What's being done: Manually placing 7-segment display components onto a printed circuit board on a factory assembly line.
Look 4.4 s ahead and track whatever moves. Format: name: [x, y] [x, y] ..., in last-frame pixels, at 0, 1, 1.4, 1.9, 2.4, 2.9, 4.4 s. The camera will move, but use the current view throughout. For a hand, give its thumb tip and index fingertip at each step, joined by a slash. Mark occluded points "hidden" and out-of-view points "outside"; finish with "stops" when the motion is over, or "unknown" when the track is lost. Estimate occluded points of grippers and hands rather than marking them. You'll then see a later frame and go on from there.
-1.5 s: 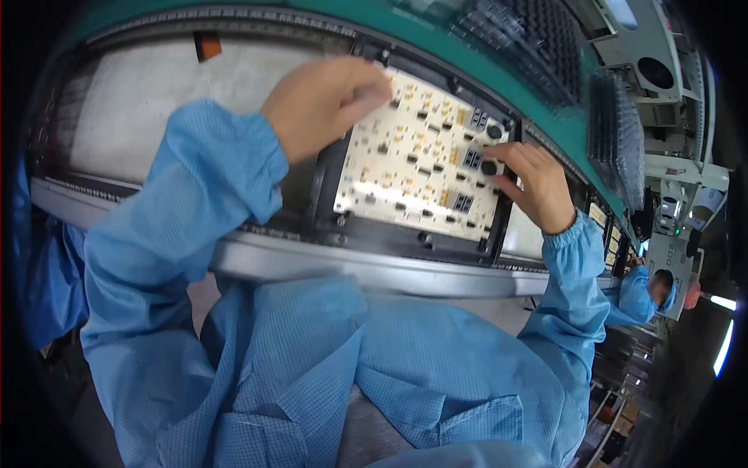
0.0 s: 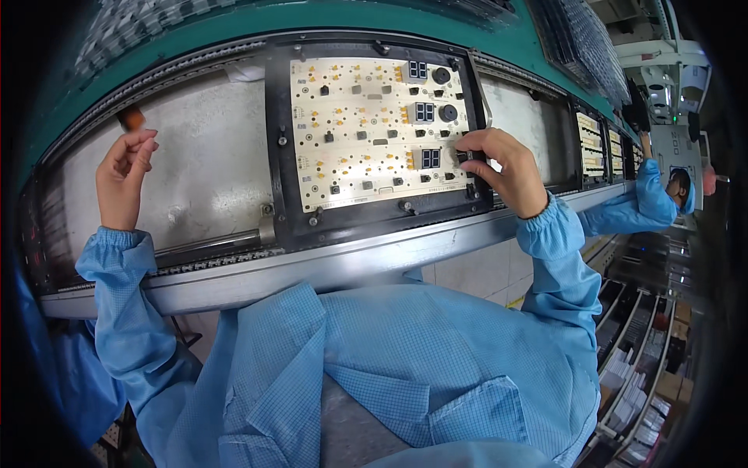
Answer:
black carrier with cream circuit board: [380, 131] [380, 131] [380, 131] [391, 130] [383, 130] [205, 179] [205, 179]
left hand: [149, 145]/[152, 135] outside unknown
right hand: [469, 167]/[464, 145] [476, 156]/[482, 139] [380, 205]/[367, 158] [330, 214]/[333, 184] [338, 163]/[349, 148] [274, 135]/[276, 126] outside

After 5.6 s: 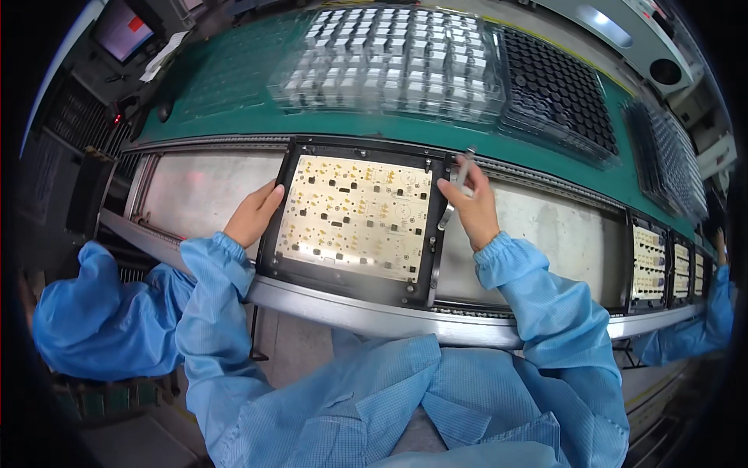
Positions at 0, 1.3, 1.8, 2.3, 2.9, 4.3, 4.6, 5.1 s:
black carrier with cream circuit board: [355, 219] [415, 223] stops
round black buzzer: hidden hidden hidden [480, 146] [476, 178] [470, 182] [473, 190] [473, 190]
left hand: [281, 188]/[285, 182] [440, 47]/[438, 36] [427, 196]/[431, 178] [423, 185]/[427, 170] [436, 182]/[433, 174] [427, 215]/[436, 201] [432, 219]/[443, 206] [443, 198]/[441, 194]
right hand: [443, 183]/[456, 159] [517, 74]/[523, 69] [486, 165]/[481, 156] [480, 148]/[474, 135] [481, 187]/[473, 168] [478, 190]/[475, 171] [514, 117]/[518, 98] [519, 98]/[525, 92]

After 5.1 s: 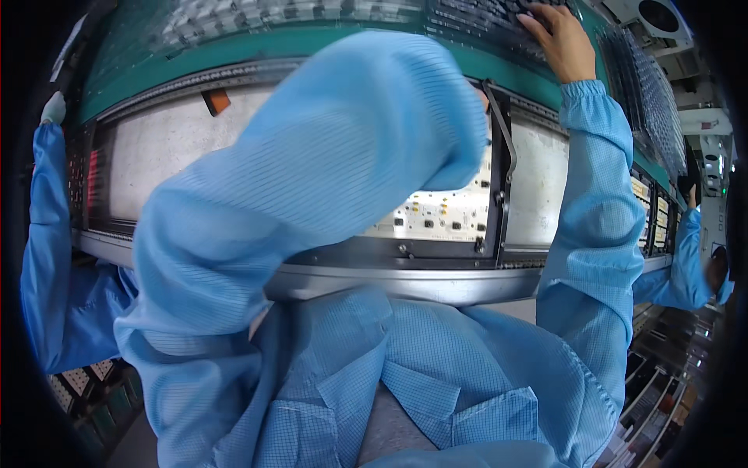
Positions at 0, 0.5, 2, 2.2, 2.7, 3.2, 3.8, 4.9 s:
two-digit seven-segment display: hidden hidden [437, 209] [442, 206] [452, 202] [460, 198] hidden [477, 205]
round black buzzer: hidden hidden [471, 173] [472, 175] [477, 174] [482, 172] [479, 187] [489, 170]
left hand: [440, 135]/[435, 128] outside [423, 214]/[429, 196] [435, 212]/[434, 194] [453, 198]/[456, 189] [453, 195]/[451, 184] [453, 198]/[451, 187] [292, 150]/[299, 132]
right hand: [529, 23]/[535, 17] [537, 37]/[538, 23] [492, 171]/[481, 155] [493, 171]/[483, 159] [494, 173]/[489, 155] [495, 169]/[491, 152] [489, 175]/[487, 156] [514, 172]/[509, 151]

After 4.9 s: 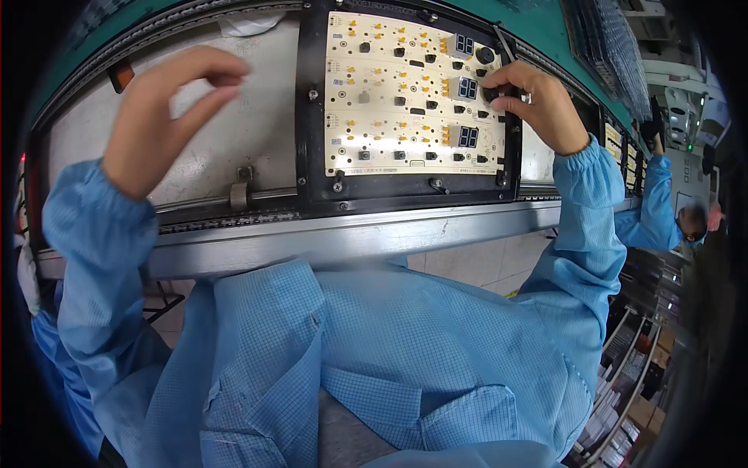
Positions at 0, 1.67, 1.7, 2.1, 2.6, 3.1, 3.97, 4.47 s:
black carrier with cream circuit board: [415, 96] [415, 96] [415, 96] [415, 96] [415, 96] [531, 100] [546, 145] [546, 145]
black carrier with cream circuit board: hidden hidden hidden [31, 196] [31, 196] [31, 196] [57, 181] [154, 149]
left hand: [223, 94]/[232, 69] [82, 153]/[85, 143] [83, 152]/[86, 143] [90, 156]/[94, 147] [87, 162]/[89, 154] [54, 180]/[45, 176] unknown
right hand: [497, 105]/[490, 83] [498, 162]/[503, 139] [499, 160]/[504, 139] [513, 162]/[519, 140] [436, 141]/[434, 94] [374, 128]/[391, 111] unknown

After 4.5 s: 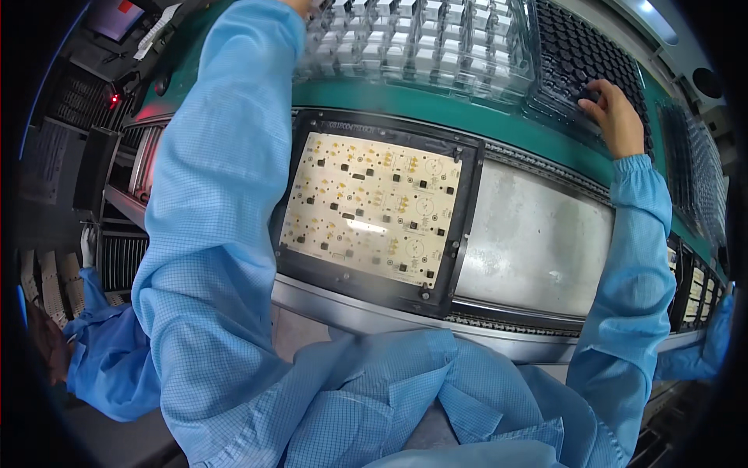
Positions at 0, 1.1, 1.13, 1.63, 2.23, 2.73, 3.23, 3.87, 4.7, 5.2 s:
round black buzzer: hidden [589, 206] [586, 206] [538, 213] [502, 205] [502, 207] [500, 202] stops
left hand: outside [508, 216]/[509, 201] [508, 214]/[508, 199] [508, 193]/[505, 181] [414, 30]/[422, 22] [463, 232]/[470, 216] [462, 242]/[471, 229] [473, 236]/[476, 227] unknown
right hand: [585, 102]/[593, 87] [600, 223]/[597, 212] [598, 223]/[595, 212] [553, 229]/[551, 214] [511, 220]/[508, 207] [499, 220]/[501, 208] [496, 214]/[501, 203] [502, 215]/[505, 205] [487, 212]/[495, 202] [480, 213]/[487, 202]

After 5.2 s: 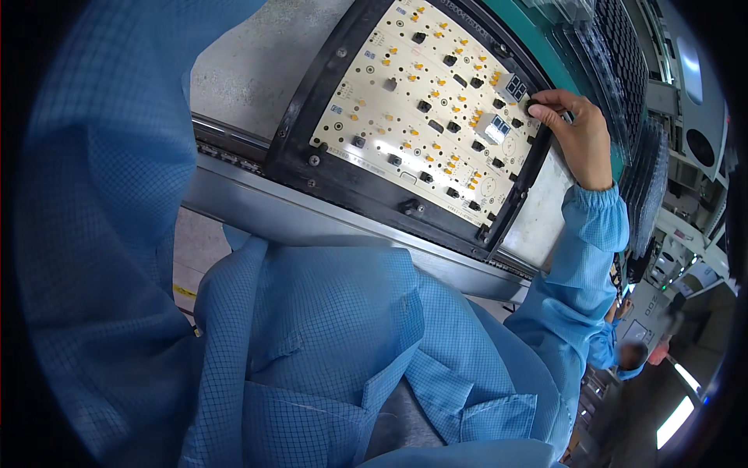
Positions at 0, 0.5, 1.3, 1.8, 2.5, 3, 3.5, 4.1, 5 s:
round black buzzer: [532, 106] [541, 119] stops
round black buzzer: hidden hidden hidden hidden [537, 170] [532, 162] stops
two-digit seven-segment display: hidden hidden hidden hidden hidden hidden hidden [388, 35] [352, 55]
right hand: [534, 110]/[540, 99] [560, 88]/[570, 77] [625, 66]/[637, 71] [633, 118]/[630, 97] [557, 187]/[567, 164] [546, 177]/[549, 153] [538, 166]/[545, 141] [628, 67]/[633, 66] [515, 222]/[521, 202]

